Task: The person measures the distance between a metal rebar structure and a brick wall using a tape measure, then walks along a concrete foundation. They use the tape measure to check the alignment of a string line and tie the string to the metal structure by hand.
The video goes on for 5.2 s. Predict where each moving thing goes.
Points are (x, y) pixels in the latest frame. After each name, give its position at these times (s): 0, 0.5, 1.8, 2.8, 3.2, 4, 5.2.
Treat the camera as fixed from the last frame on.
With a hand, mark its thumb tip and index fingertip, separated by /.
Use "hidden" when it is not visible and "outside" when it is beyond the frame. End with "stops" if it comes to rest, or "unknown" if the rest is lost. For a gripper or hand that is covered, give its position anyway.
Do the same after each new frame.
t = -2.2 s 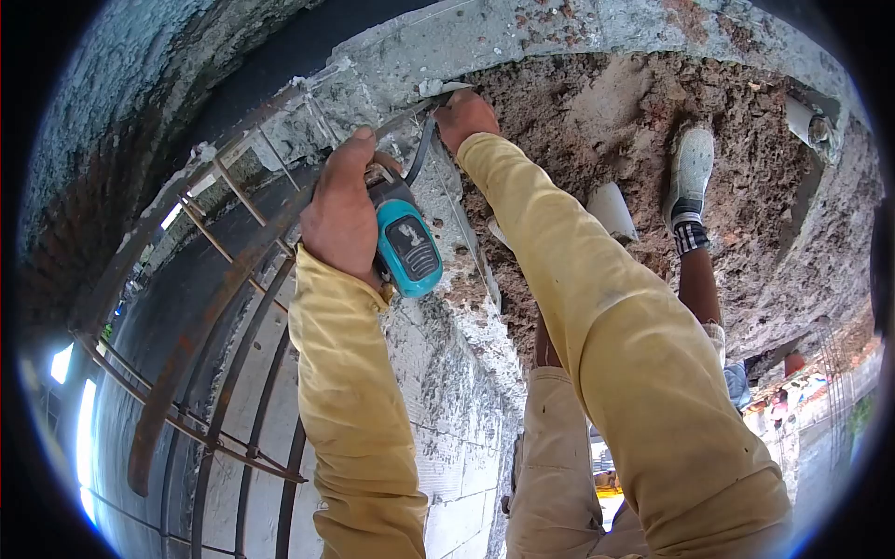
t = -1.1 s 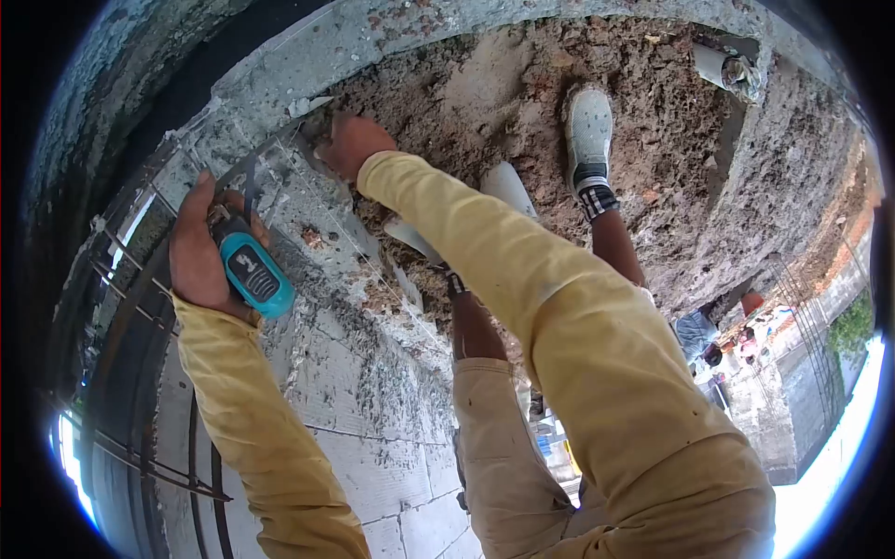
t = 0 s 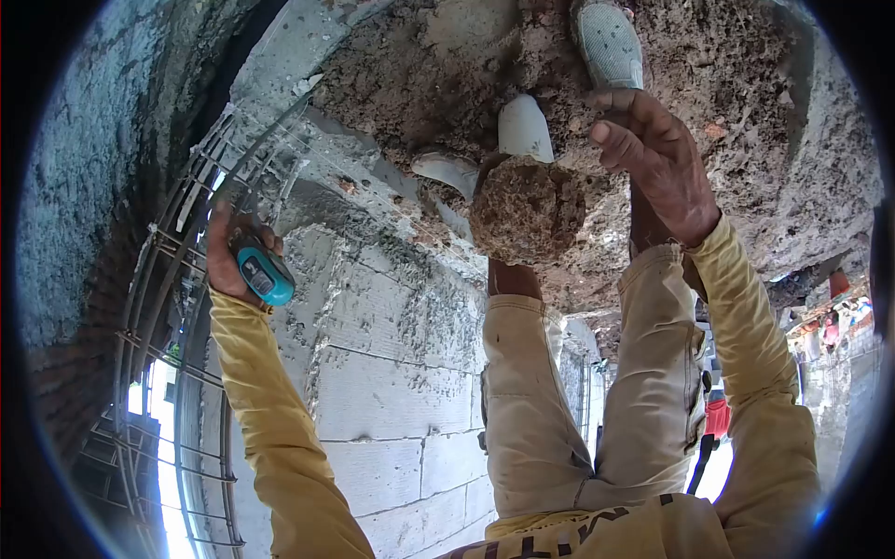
teal and black tape measure: (264, 275) (407, 420) (189, 503) (173, 432) (166, 429) (171, 421) (165, 427)
left hand: (219, 200)/(254, 222) (376, 326)/(420, 344) (171, 445)/(175, 448) (147, 370)/(149, 378) (146, 365)/(149, 379) stops
right hand: (602, 125)/(592, 106) (421, 380)/(418, 377) (379, 147)/(372, 160) (427, 247)/(419, 243) (435, 236)/(427, 233) (426, 239)/(420, 234) (426, 228)/(420, 228)

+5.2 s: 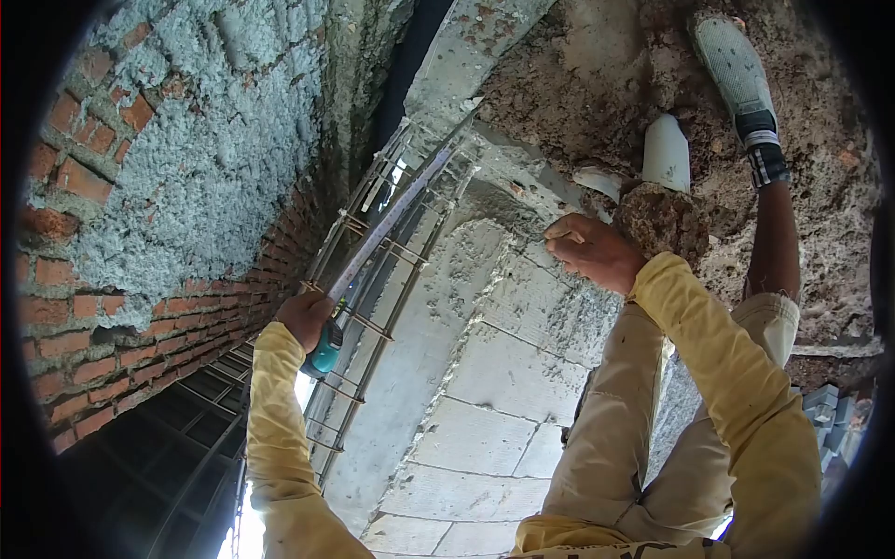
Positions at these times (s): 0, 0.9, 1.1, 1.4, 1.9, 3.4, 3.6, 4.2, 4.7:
teal and black tape measure: (324, 349) (328, 347) (328, 348) (327, 350) (479, 448) (566, 338) (575, 277) (566, 244) (564, 240)
left hand: (327, 303)/(327, 313) (328, 305)/(325, 314) (328, 306)/(325, 313) (327, 306)/(325, 314) (491, 425)/(500, 421) (557, 310)/(548, 297) (565, 247)/(547, 227) (550, 217)/(549, 201) (549, 215)/(548, 200)
right hand: (552, 245)/(554, 242) (556, 245)/(554, 241) (556, 244)/(555, 240) (555, 263)/(564, 264) (796, 382)/(829, 322) (522, 257)/(522, 238) (485, 160)/(476, 140) (470, 139)/(475, 132) (452, 151)/(454, 153)

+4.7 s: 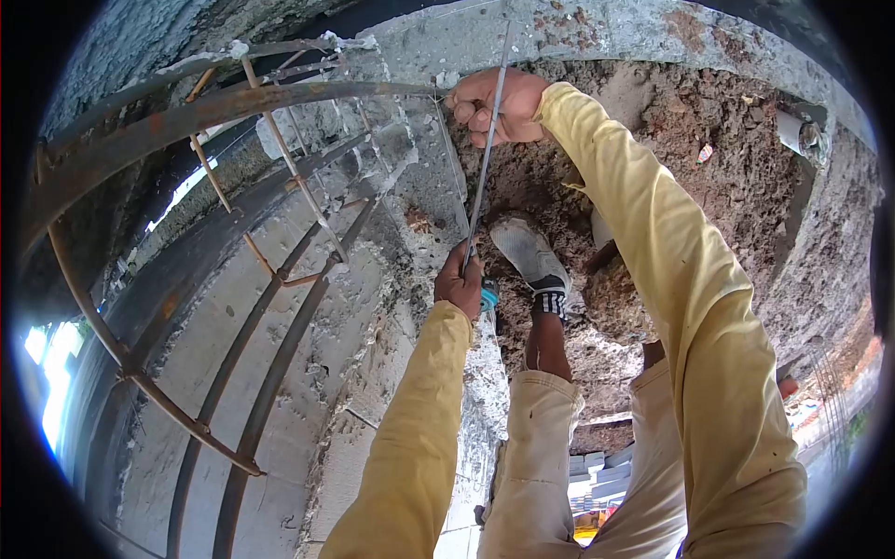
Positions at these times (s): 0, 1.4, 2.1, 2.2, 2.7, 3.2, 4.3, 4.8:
teal and black tape measure: (487, 296) (481, 301) (461, 413) (457, 435) outside (99, 492) (154, 459) (156, 429)
left hand: (474, 260)/(474, 241) (466, 262)/(468, 250) (476, 352)/(469, 352) (472, 375)/(463, 372) (403, 538)/(381, 527) unknown
right hand: (456, 102)/(449, 108) (444, 92)/(447, 103) (752, 344)/(738, 355) (727, 385)/(726, 383) (664, 443)/(660, 435) (643, 444)/(636, 438) (624, 435)/(618, 426) (615, 435)/(609, 426)

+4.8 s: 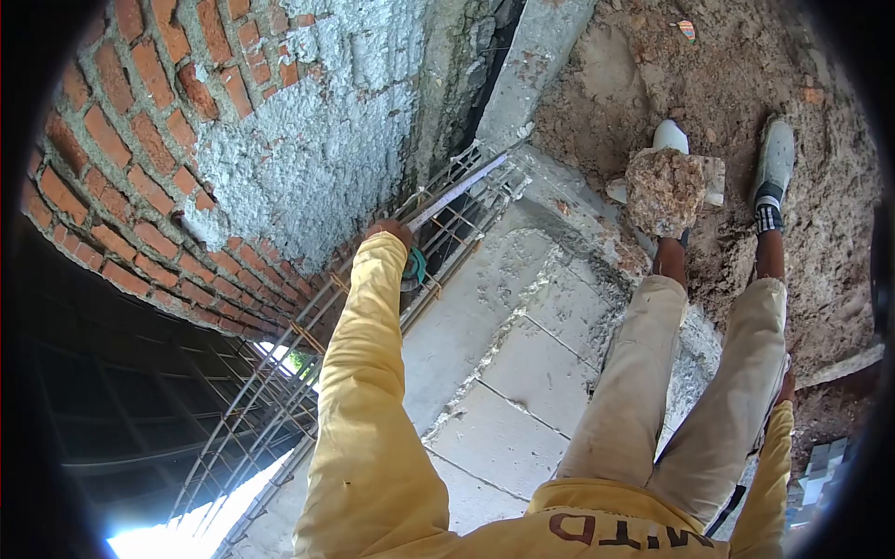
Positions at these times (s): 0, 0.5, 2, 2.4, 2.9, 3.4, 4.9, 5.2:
teal and black tape measure: (413, 267) (414, 267) (526, 396) (640, 481) (663, 542) hidden hidden hidden
left hand: (404, 230)/(398, 231) (404, 227)/(396, 232) (530, 340)/(531, 348) (688, 455)/(677, 441) (733, 531)/(720, 491) unknown
right hand: (775, 364)/(771, 355) (778, 363)/(774, 354) (835, 353)/(833, 345) (850, 335)/(846, 330) unknown

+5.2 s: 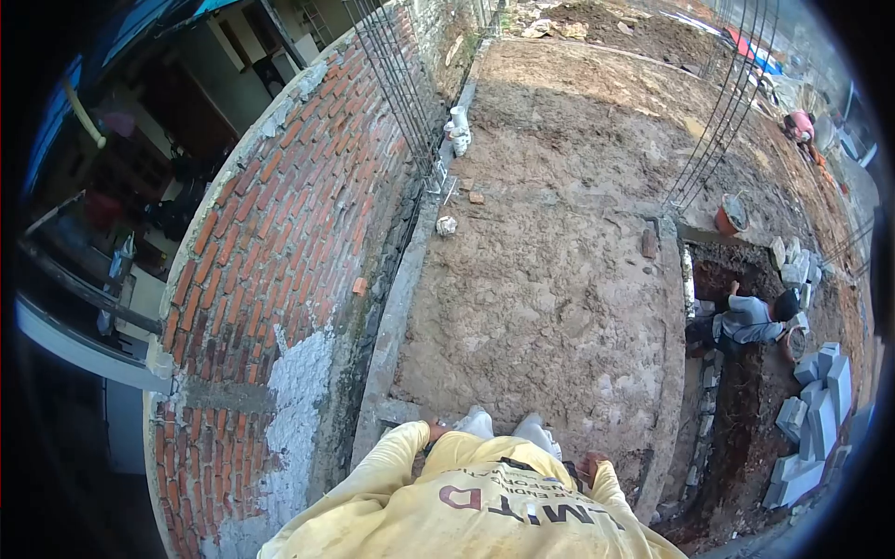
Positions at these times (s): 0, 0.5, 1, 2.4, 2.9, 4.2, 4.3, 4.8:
teal and black tape measure: hidden (429, 420) (360, 399) (398, 217) hidden hidden (548, 124) (543, 110)
left hand: (456, 431)/(438, 421) (437, 408)/(418, 395) (346, 375)/(355, 373) (219, 171)/(215, 179) (239, 128)/(231, 128) (388, 93)/(378, 96) (381, 105)/(371, 106) (383, 98)/(370, 102)
right hand: (588, 453)/(585, 455) (507, 402)/(510, 400) (348, 376)/(353, 385) (391, 205)/(404, 215) unknown

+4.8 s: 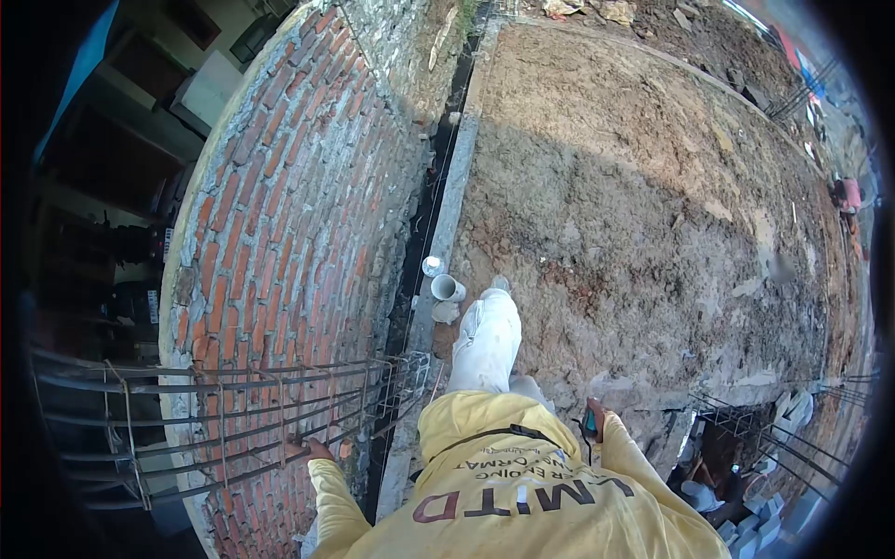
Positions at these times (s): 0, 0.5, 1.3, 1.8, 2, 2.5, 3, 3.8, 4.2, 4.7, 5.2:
teal and black tape measure: (590, 421) hidden hidden (520, 117) (517, 84) (501, 97) (512, 34) (519, 3) outside (550, 1) (531, 7)
left hand: (311, 437)/(292, 436) (399, 355)/(397, 366) (311, 8)/(307, 3) outside outside (372, 65)/(371, 71) (410, 14)/(407, 19) outside outside/(479, 3) outside (501, 6)/(499, 8)
right hand: (594, 390)/(595, 397) (567, 342)/(568, 355) (506, 162)/(510, 184) (513, 102)/(521, 118) (511, 72)/(521, 87) (502, 81)/(505, 101) (509, 25)/(514, 42) outside/(521, 12) outside/(547, 3) outside/(554, 5) (532, 9)/(534, 6)

